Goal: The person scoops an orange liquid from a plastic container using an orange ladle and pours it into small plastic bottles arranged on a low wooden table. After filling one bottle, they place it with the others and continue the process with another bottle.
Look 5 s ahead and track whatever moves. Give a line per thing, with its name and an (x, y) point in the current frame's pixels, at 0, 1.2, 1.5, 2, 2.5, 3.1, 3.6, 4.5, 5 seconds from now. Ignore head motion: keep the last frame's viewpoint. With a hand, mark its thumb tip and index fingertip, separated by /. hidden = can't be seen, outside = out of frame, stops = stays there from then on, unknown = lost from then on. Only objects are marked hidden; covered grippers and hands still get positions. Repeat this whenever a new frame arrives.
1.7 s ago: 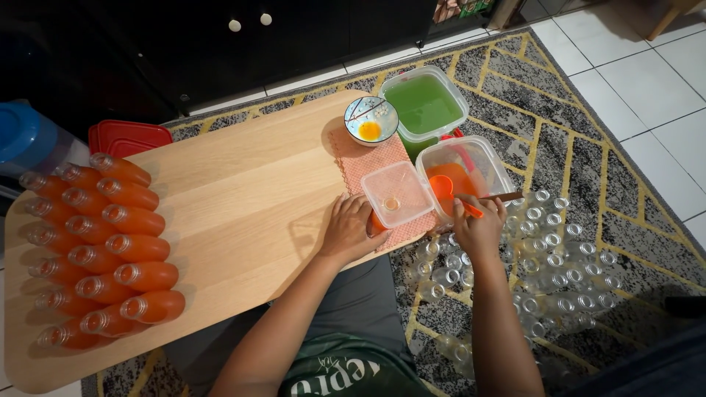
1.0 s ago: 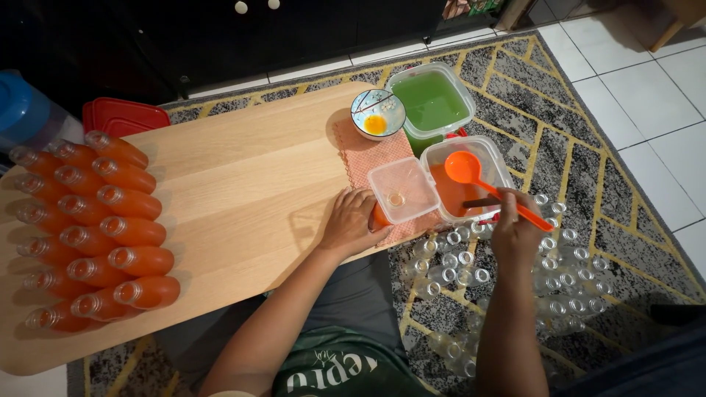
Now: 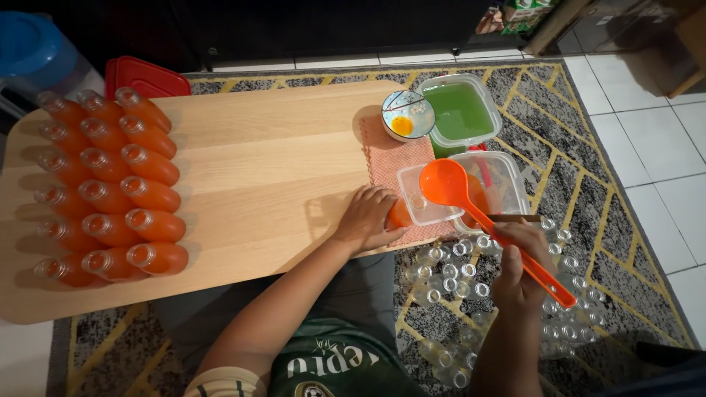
orange plastic ladle: (485, 223) (516, 205) (494, 200) (478, 203) (476, 207) (483, 207) (493, 203) (533, 210) (503, 220)
right hand: (512, 247)/(494, 230) (546, 238)/(533, 225) (500, 216)/(498, 208) (479, 213)/(479, 204) (481, 211)/(478, 207) (491, 214)/(487, 210) (507, 212)/(499, 204) (569, 231)/(549, 218) (541, 250)/(517, 230)

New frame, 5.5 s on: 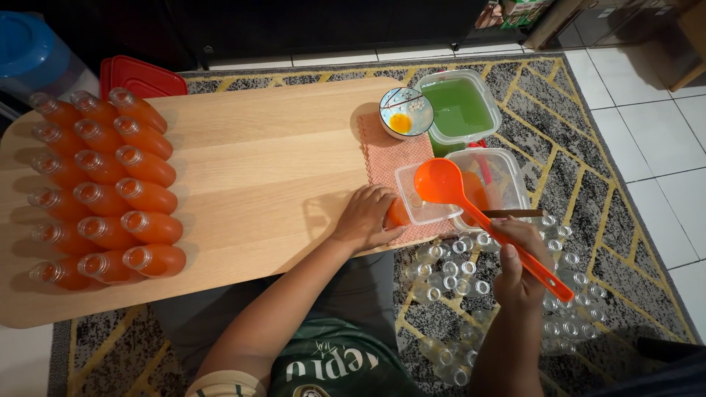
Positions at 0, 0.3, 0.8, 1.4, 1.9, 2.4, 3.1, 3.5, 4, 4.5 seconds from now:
orange plastic ladle: (481, 219) (479, 220) (480, 222) (474, 221) (501, 201) (478, 203) (473, 209) (486, 205) (521, 205) (515, 220)
right hand: (510, 246)/(493, 228) (505, 248)/(490, 229) (504, 253)/(491, 233) (499, 254)/(481, 241) (512, 216)/(507, 207) (478, 217)/(481, 205) (477, 216)/(475, 208) (498, 216)/(489, 209) (547, 217)/(532, 207) (552, 252)/(533, 235)

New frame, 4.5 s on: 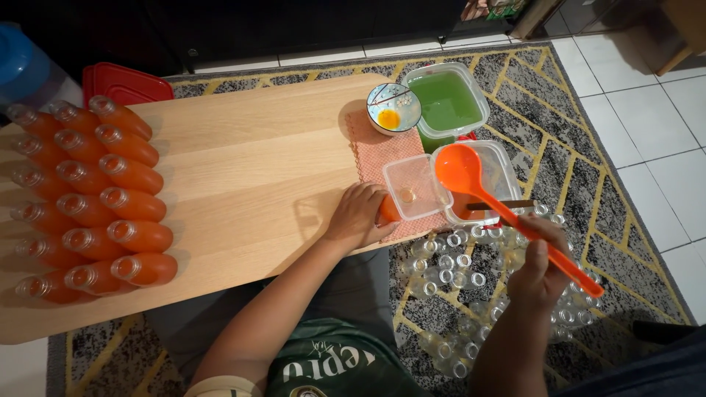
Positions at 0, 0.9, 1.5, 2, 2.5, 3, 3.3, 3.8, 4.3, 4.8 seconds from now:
orange plastic ladle: (503, 212) (465, 215) (469, 216) (512, 200) (475, 195) (469, 197) (468, 200) (469, 199) (496, 196) (513, 205)
right hand: (540, 242)/(522, 225) (489, 244)/(477, 229) (492, 250)/(480, 236) (541, 234)/(529, 220) (478, 208)/(479, 200) (472, 207)/(472, 198) (471, 208)/(470, 200) (476, 207)/(474, 200) (514, 208)/(505, 200) (544, 230)/(529, 214)

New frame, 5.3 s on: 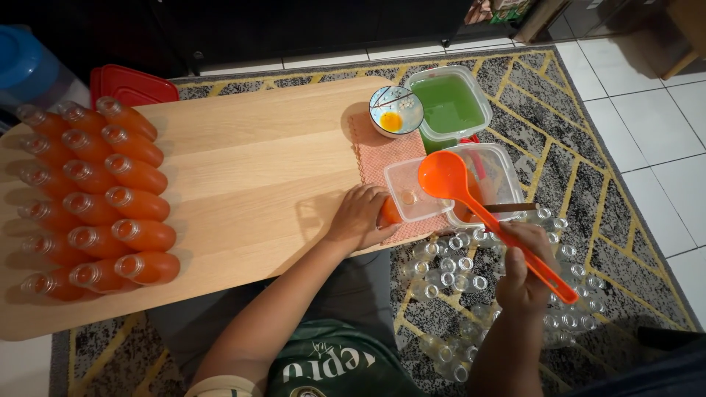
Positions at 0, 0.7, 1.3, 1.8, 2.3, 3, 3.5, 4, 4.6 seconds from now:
orange plastic ladle: (485, 216) (469, 221) (515, 209) (475, 199) (469, 203) (474, 202) (493, 201) (494, 200) (499, 203)
right hand: (515, 247)/(500, 229) (492, 258)/(480, 238) (540, 247)/(530, 234) (475, 208)/(477, 205) (472, 214)/(472, 205) (485, 213)/(480, 206) (510, 211)/(500, 203) (514, 213)/(504, 203) (519, 213)/(508, 206)

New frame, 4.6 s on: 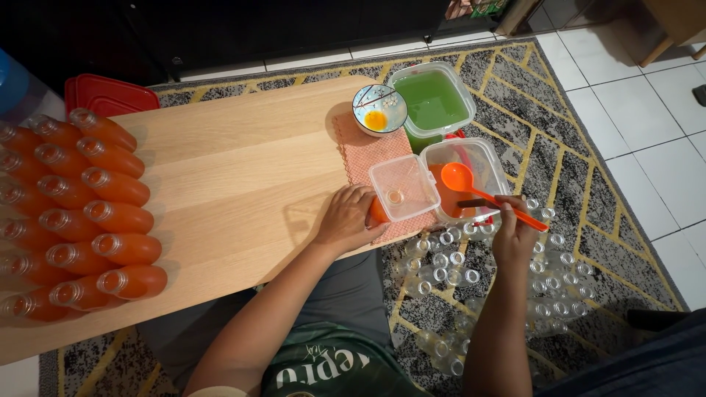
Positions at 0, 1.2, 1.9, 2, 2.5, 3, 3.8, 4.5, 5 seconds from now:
orange plastic ladle: (485, 197) (465, 213) (455, 212) (456, 212) (453, 217) (455, 219) (458, 198) stops
right hand: (505, 206)/(493, 199) (498, 244)/(486, 230) (483, 242)/(472, 229) (483, 243)/(472, 230) (469, 244)/(467, 236) (468, 244)/(466, 240) (466, 206)/(465, 201) stops

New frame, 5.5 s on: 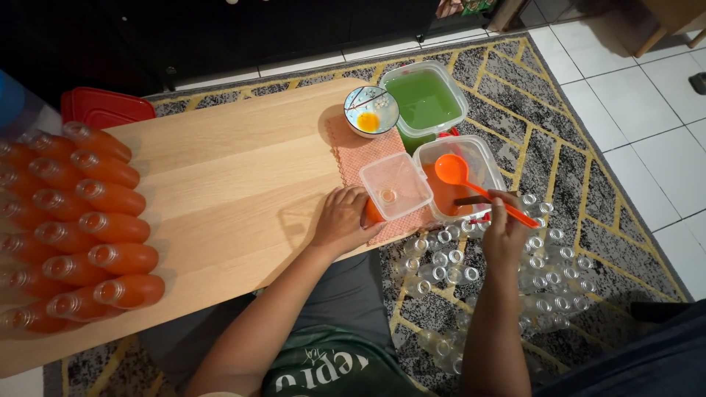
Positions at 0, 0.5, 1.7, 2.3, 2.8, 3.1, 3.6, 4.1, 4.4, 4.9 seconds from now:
orange plastic ladle: (480, 191) (493, 200) (449, 212) (442, 218) (495, 185) (457, 192) (454, 196) (453, 195) (462, 193) (464, 191)
right hand: (499, 201)/(488, 194) (529, 223)/(509, 209) (478, 243)/(466, 229) (465, 249)/(454, 237) (513, 203)/(506, 195) (462, 203)/(462, 196) (459, 204)/(458, 197) (463, 203)/(463, 197) (470, 202)/(466, 193) (476, 203)/(472, 193)

